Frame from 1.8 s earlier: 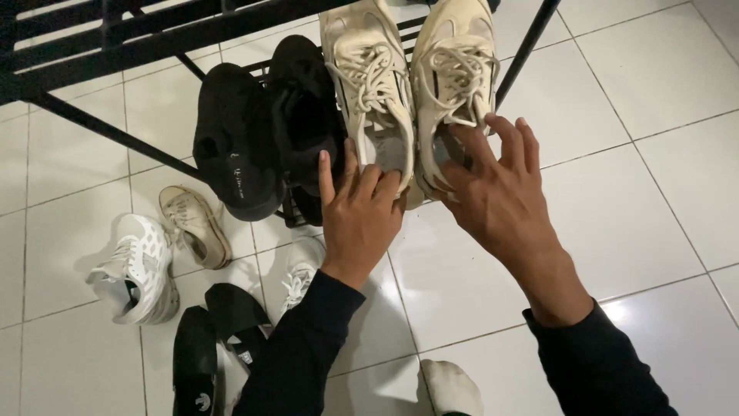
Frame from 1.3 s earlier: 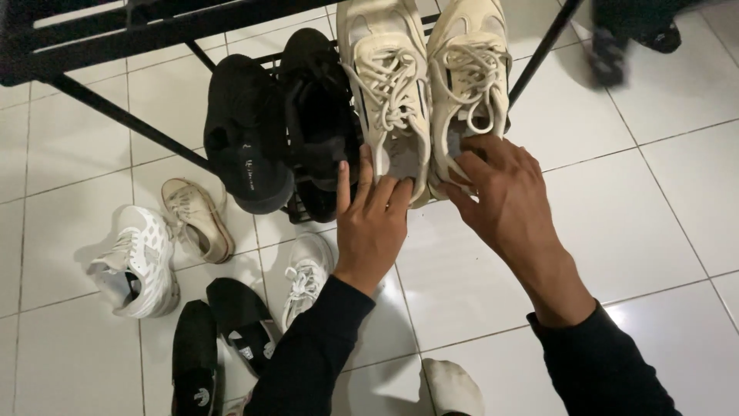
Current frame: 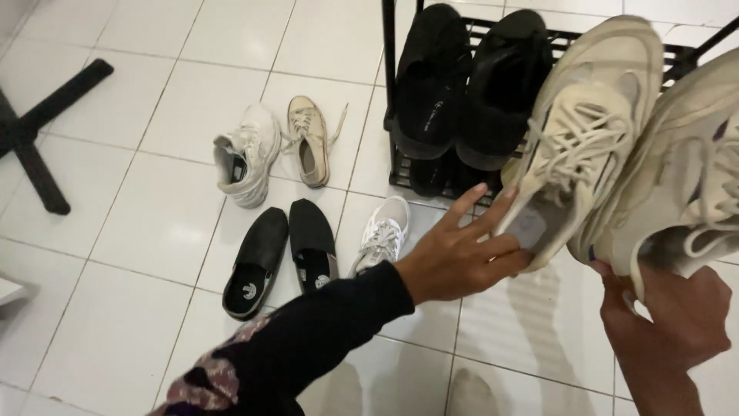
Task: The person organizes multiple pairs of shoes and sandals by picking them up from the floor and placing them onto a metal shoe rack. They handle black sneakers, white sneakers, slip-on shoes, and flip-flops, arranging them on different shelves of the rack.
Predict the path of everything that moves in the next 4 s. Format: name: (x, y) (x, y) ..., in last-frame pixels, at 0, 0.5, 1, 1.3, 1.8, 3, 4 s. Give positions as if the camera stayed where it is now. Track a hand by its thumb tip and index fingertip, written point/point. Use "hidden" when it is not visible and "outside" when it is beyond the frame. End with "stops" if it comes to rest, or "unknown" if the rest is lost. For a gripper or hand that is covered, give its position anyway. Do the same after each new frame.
cream chunky sneaker: (583, 144) (585, 142) (613, 110) (596, 120) (578, 119) (579, 123) (599, 82)
cream chunky sneaker: (681, 173) (694, 170) (688, 161) (681, 160) (682, 153) (687, 131) (688, 116)
left hand: (520, 242)/(526, 251) (528, 249)/(531, 249) (567, 205)/(565, 209) (558, 218)/(549, 215) (544, 223)/(543, 209) (569, 223)/(595, 186) (451, 133)/(447, 86)
right hand: (621, 249)/(632, 287) (599, 231)/(616, 230) (637, 230)/(629, 220) (632, 232)/(627, 224) (619, 227)/(625, 222) (663, 207)/(672, 181) (492, 169)/(523, 98)

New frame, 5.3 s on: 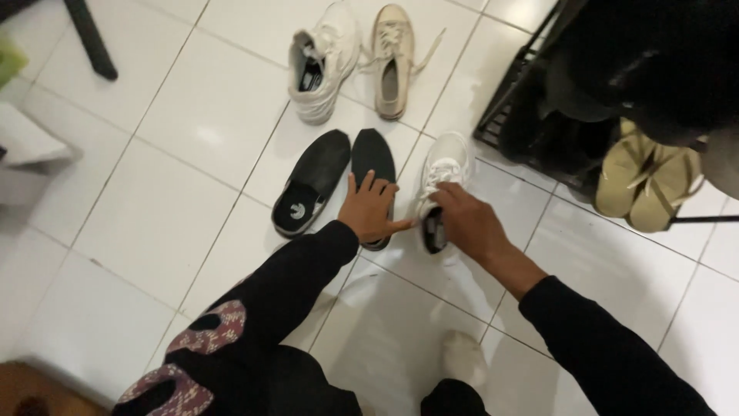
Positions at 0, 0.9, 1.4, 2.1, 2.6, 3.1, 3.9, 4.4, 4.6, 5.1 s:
white sneaker with black insole: (442, 191) (407, 210) (407, 210) (428, 191) (353, 91) (299, 185) (295, 185) (263, 116) stops
white sneaker with black insole: (322, 64) (322, 64) (324, 62) (313, 75) (320, 97) (327, 116) (371, 122) (345, 129) stops
black slip-on shoe: (312, 183) (312, 183) (312, 183) (312, 183) (312, 183) (312, 183) (312, 183) (312, 183) (306, 206) (314, 209)
left hand: (414, 226)/(395, 188) (381, 218)/(367, 193) (321, 136)/(314, 101) (324, 148)/(331, 128) (371, 194)/(376, 189) (344, 279)/(339, 271) (275, 177)/(266, 169) (290, 190)/(287, 197) (319, 233)/(312, 238) (340, 228)/(336, 231)
right hand: (447, 213)/(432, 200) (421, 207)/(407, 196) (416, 197)/(403, 192) (439, 170)/(442, 167) (386, 79)/(375, 50) (316, 154)/(303, 133) (360, 162)/(370, 144) (352, 216)/(360, 202) (372, 244)/(354, 223) (354, 233)/(343, 209)

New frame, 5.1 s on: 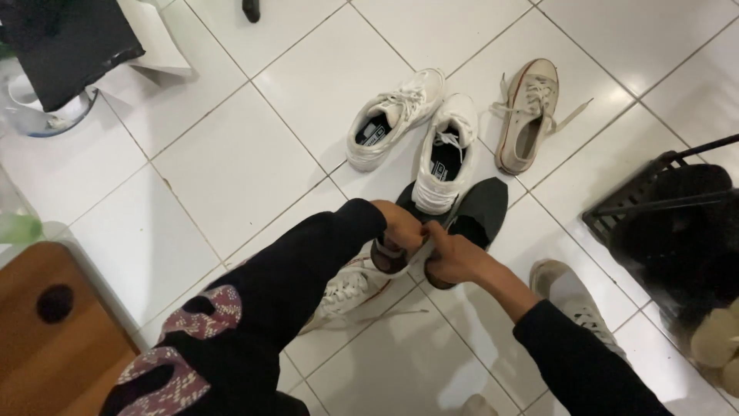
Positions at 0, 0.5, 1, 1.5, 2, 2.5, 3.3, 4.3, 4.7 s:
black slip-on shoe: (402, 225) (428, 207) (405, 205) hidden hidden hidden hidden hidden hidden
black slip-on shoe: (471, 225) (487, 200) (529, 116) hidden hidden hidden hidden hidden hidden
left hand: (417, 254)/(405, 252) (430, 270)/(432, 265) (434, 309)/(444, 266) (466, 359)/(530, 211) unknown
right hand: (428, 264)/(425, 234) (438, 287)/(440, 256) (448, 293)/(458, 249) (492, 362)/(507, 226) unknown

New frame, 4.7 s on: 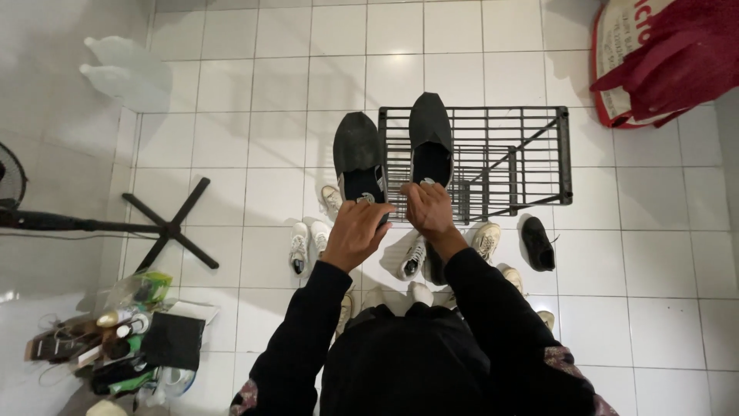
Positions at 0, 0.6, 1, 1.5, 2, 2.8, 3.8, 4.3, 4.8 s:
black slip-on shoe: (360, 164) (391, 142) (390, 145) (390, 146) (390, 142) (384, 143) (386, 144) (385, 141) (387, 137)
black slip-on shoe: (431, 146) (456, 149) (439, 145) (433, 150) (431, 145) (424, 144) (427, 145) (426, 142) (429, 136)
left hand: (394, 222)/(395, 206) (405, 203)/(404, 192) (396, 208)/(390, 176) (396, 192)/(373, 171) (380, 176)/(367, 167) (374, 179)/(365, 162) (376, 179)/(364, 162) (380, 178)/(364, 161) (384, 181)/(375, 153)
right hand: (408, 194)/(407, 196) (436, 199)/(436, 204) (423, 196)/(423, 197) (438, 174)/(463, 161) (447, 182)/(450, 158) (443, 179)/(445, 153) (438, 173)/(449, 152) (425, 167)/(444, 140) (414, 175)/(426, 144)

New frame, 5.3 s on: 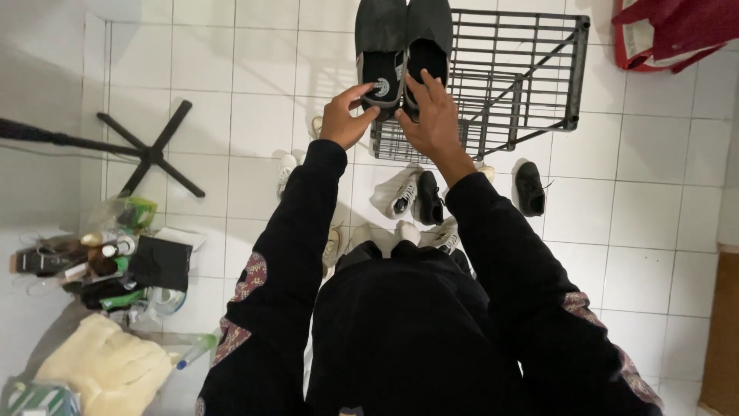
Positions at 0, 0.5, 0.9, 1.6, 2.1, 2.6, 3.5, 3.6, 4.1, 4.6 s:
white sneaker with black insole: (286, 173) (286, 173) (286, 173) (286, 173) (286, 173) (286, 173) (290, 183) (290, 184) (293, 181) (290, 190)
left hand: (376, 108)/(372, 85) (358, 137)/(349, 115) (343, 158)/(336, 137) (303, 218)/(298, 193) (271, 234)/(284, 221) (296, 220)/(302, 210) (294, 211)/(292, 205) (294, 209)/(292, 202) (303, 187)/(289, 183) (310, 200)/(295, 194)
right hand: (397, 111)/(408, 76) (374, 130)/(373, 94) (361, 143)/(357, 107) (323, 202)/(320, 169) (247, 241)/(264, 219) (296, 200)/(298, 190) (331, 206)/(326, 200) (329, 202)/(327, 199) (314, 187)/(326, 180) (321, 198)/(336, 186)

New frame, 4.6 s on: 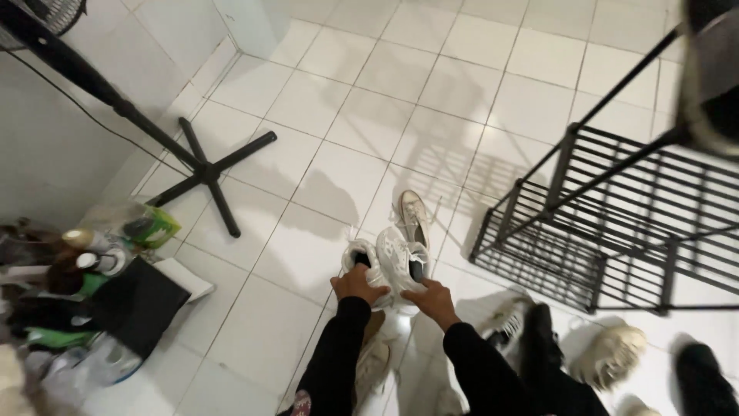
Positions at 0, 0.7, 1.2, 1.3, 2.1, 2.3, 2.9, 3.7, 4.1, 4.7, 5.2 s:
white sneaker with black insole: (361, 266) (362, 271) (378, 283) (400, 295) outside outside outside outside outside outside outside
white sneaker with black insole: (401, 266) (442, 261) (492, 269) (517, 266) outside outside outside outside outside outside outside
left hand: (389, 290)/(368, 274) (436, 323)/(381, 281) outside/(419, 318) outside/(446, 340) outside outside outside outside outside outside outside
right hand: (400, 293)/(421, 283) (452, 330)/(483, 291) (498, 409)/(558, 356) outside/(592, 379) outside outside outside outside outside outside outside

